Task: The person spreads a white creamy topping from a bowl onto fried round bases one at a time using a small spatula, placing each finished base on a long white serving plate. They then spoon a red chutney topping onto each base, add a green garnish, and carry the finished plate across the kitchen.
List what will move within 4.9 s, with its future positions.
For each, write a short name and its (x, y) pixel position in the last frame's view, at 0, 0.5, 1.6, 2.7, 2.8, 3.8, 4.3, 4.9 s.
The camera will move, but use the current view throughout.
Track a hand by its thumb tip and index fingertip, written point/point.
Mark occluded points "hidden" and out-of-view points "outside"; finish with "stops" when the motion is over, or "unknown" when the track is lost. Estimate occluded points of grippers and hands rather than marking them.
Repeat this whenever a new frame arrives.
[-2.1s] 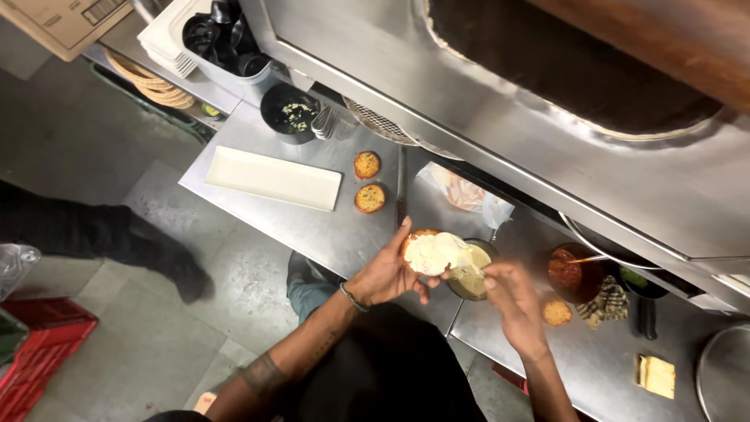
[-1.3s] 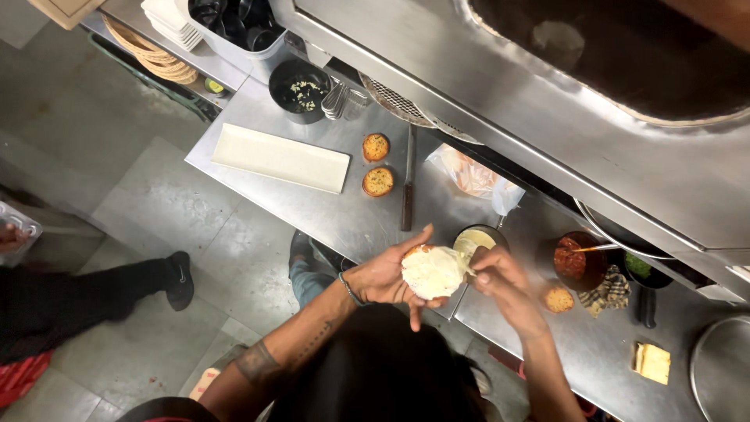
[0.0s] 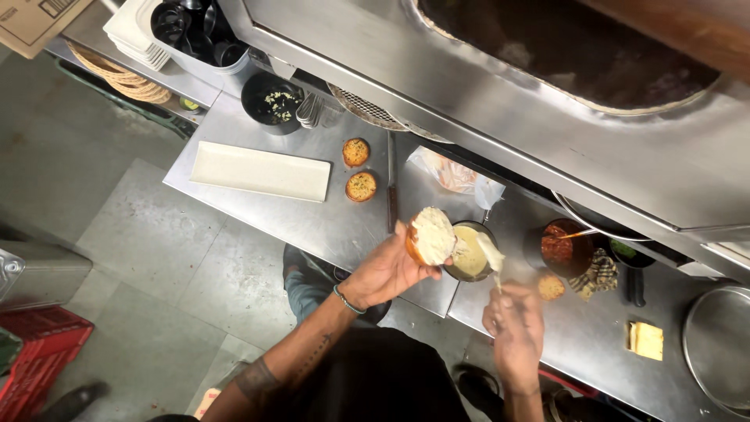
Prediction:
metal spoon coated in cream: (495, 265) (452, 275) (446, 272) (478, 283) (475, 292) (459, 266) (454, 264) (472, 263)
fried round base: (430, 237) (428, 236) (418, 250) (421, 260) (422, 260) (205, 155) (211, 157) (240, 172)
long white serving plate: (260, 171) (260, 171) (260, 171) (260, 171) (260, 171) (260, 171) (258, 168) (282, 182)
left hand: (399, 223)/(443, 218) (419, 252)/(419, 205) (407, 274)/(402, 227) (395, 256)/(425, 236) (397, 248)/(429, 238) (228, 160)/(171, 143) (245, 165)/(173, 139) (245, 174)/(212, 171)
right hand: (505, 300)/(505, 289) (457, 302)/(456, 291) (452, 296)/(451, 286) (487, 308)/(484, 300) (486, 312)/(483, 302) (468, 298)/(467, 290) (458, 302)/(458, 298) (477, 316)/(475, 299)

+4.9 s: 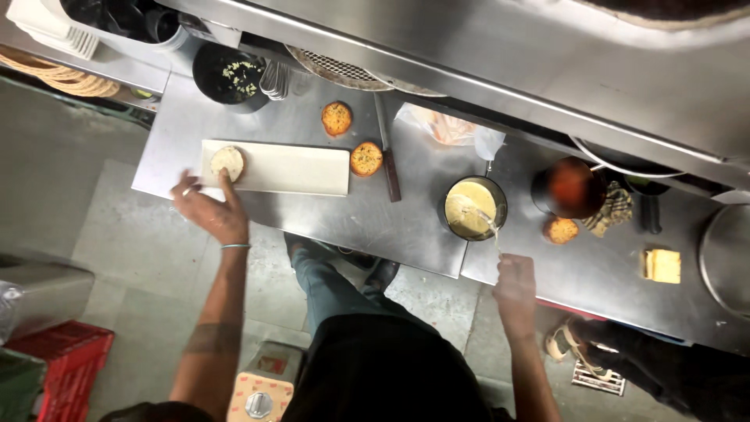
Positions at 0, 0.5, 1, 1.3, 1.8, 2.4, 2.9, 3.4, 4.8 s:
metal spoon coated in cream: (490, 224) (489, 221) (473, 211) (473, 214) (479, 224) (520, 237) (513, 232) (520, 234) (496, 258)
fried round base: (336, 118) (334, 119) (336, 116) (336, 114) (335, 128) (445, 201) (481, 215) (484, 209) (460, 225)
left hand: (233, 168)/(197, 171) (350, 127)/(307, 95) (355, 131)/(319, 104) (355, 129)/(328, 98) (355, 139)/(317, 111) (453, 225)/(446, 180) (481, 243)/(474, 191) (475, 227)/(483, 184) (425, 200)/(486, 207)
right hand: (502, 278)/(497, 261) (499, 239)/(504, 238) (475, 222)/(482, 213) (483, 222)/(478, 229) (498, 236)/(491, 241) (541, 255)/(538, 255) (538, 260)/(535, 254) (532, 268)/(534, 255) (511, 290)/(513, 276)

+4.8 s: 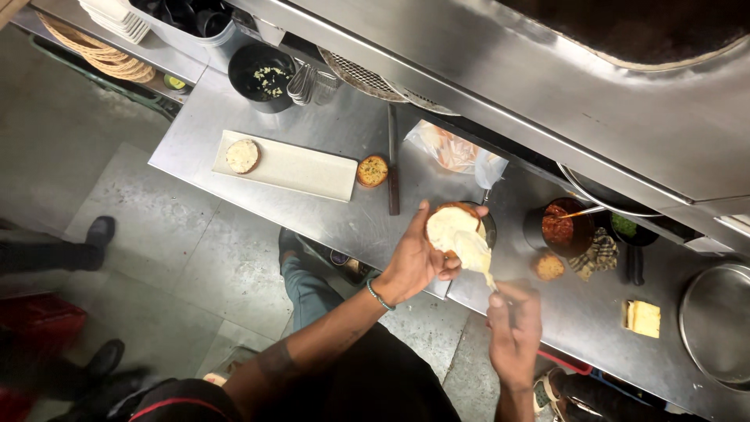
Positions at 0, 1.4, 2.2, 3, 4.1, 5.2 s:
metal spoon coated in cream: (484, 268) (502, 276) (512, 274) (509, 263) (491, 265) (465, 254)
fried round base: (454, 230) (451, 279) (466, 235) (460, 232) (383, 204) (276, 163)
left hand: (424, 199)/(479, 213) (451, 234)/(477, 287) (436, 214)/(481, 220) (431, 210)/(477, 224) (354, 193)/(392, 197) (266, 174)/(270, 178)
right hand: (495, 300)/(498, 288) (519, 302)/(520, 293) (520, 306)/(520, 297) (518, 296)/(519, 286) (496, 296)/(497, 288) (473, 281)/(472, 276)

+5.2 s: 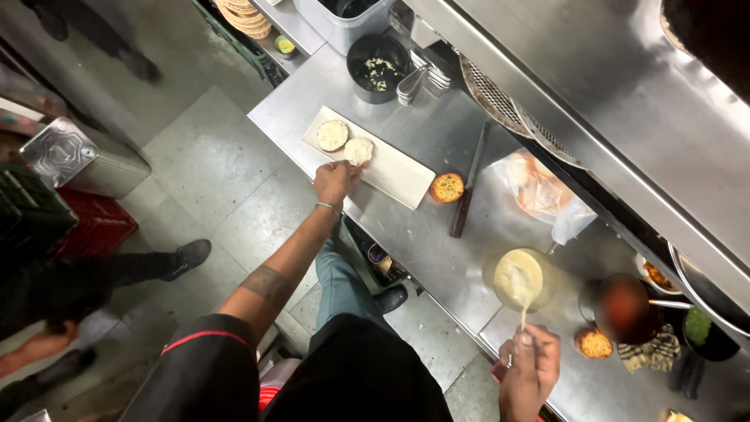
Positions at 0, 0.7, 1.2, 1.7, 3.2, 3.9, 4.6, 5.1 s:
metal spoon coated in cream: (524, 305) (546, 317) (522, 280) (526, 283) (568, 340) (584, 354) (592, 362) (606, 374)
fried round base: (446, 188) (446, 188) (455, 184) (460, 205) (545, 290) (562, 314) (570, 335) (556, 345)
left hand: (348, 160)/(349, 164) (433, 194)/(409, 168) (459, 198)/(447, 170) (467, 218)/(454, 186) (533, 305)/(556, 270) (542, 311)/(580, 291) (553, 299)/(592, 322) (553, 301)/(584, 347)
right hand: (525, 336)/(524, 330) (541, 357)/(535, 349) (522, 285)/(528, 283) (533, 293)/(526, 294) (572, 372)/(573, 360) (591, 387)/(596, 376) (602, 394)/(607, 382) (620, 403)/(611, 395)

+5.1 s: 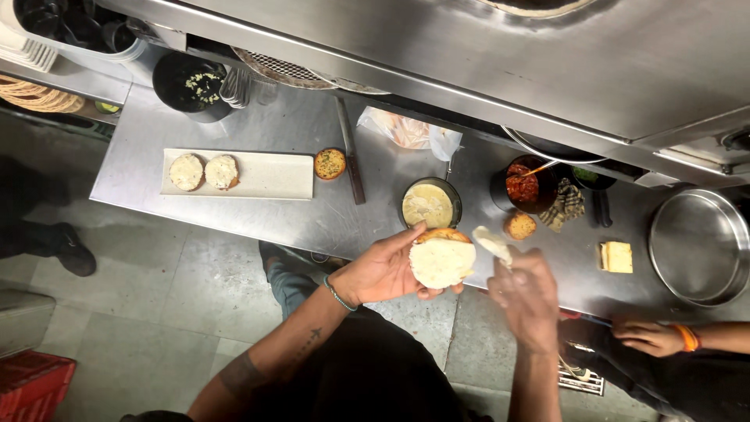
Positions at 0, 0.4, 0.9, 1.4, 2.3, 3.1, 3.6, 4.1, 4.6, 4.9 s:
metal spoon coated in cream: (502, 256) (481, 273) (509, 235) (461, 236) (467, 252) (450, 245) (429, 244) (457, 227) (437, 211) (436, 206)
fried round base: (442, 258) (445, 274) (449, 233) (435, 216) (401, 205) (380, 222) (261, 180) (253, 171) stops
left hand: (421, 222)/(463, 246) (432, 232)/(466, 271) (415, 214)/(454, 210) (425, 235)/(427, 188) (395, 226)/(387, 186) (378, 248)/(358, 196) (278, 189)/(241, 180) (338, 189)/(297, 157) (348, 170)/(312, 134) (340, 169)/(314, 140)
right hand: (519, 273)/(512, 270) (496, 277)/(492, 269) (529, 267)/(522, 260) (473, 263)/(472, 252) (483, 291)/(475, 280) (466, 281)/(461, 269) (449, 267)/(439, 266) (466, 254)/(464, 248) (448, 219)/(448, 218) (443, 220)/(442, 211)

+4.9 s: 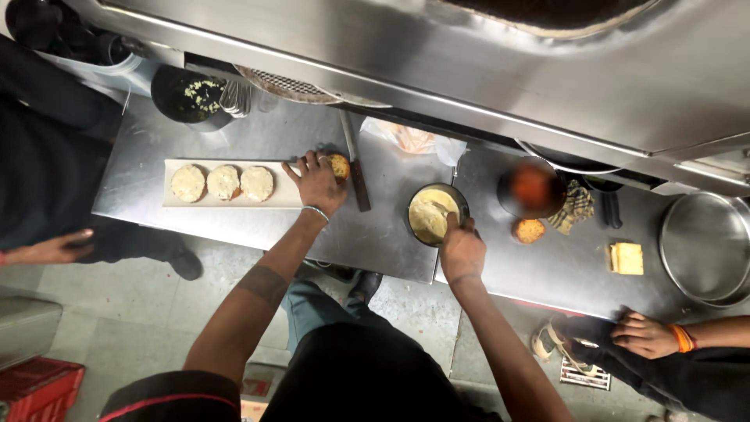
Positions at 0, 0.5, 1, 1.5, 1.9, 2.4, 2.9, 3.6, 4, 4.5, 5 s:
metal spoon coated in cream: (444, 215) (440, 219) (462, 228) (475, 244) (482, 256) (512, 261) (514, 257) (528, 267) (497, 284) (517, 269) (501, 271)
fried round base: (336, 166) (336, 165) (369, 201) (441, 229) (447, 232) (450, 231) (444, 237) (449, 277) (454, 303) (453, 267) (448, 246)
left hand: (346, 179)/(318, 150) (347, 178)/(323, 146) (380, 220)/(359, 184) (436, 260)/(443, 204) (441, 256)/(451, 205) (421, 228)/(462, 208) (407, 215)/(459, 221) (433, 233)/(481, 274) (450, 244)/(492, 304) (432, 219)/(483, 254) (418, 208)/(470, 229)
right hand: (452, 230)/(451, 220) (448, 222)/(445, 222) (485, 243)/(477, 246) (496, 269)/(491, 262) (498, 288)/(495, 273) (527, 300)/(529, 282) (531, 294)/(533, 277) (545, 298)/(543, 282) (521, 301)/(513, 291) (535, 298)/(532, 285) (515, 300)/(513, 284)

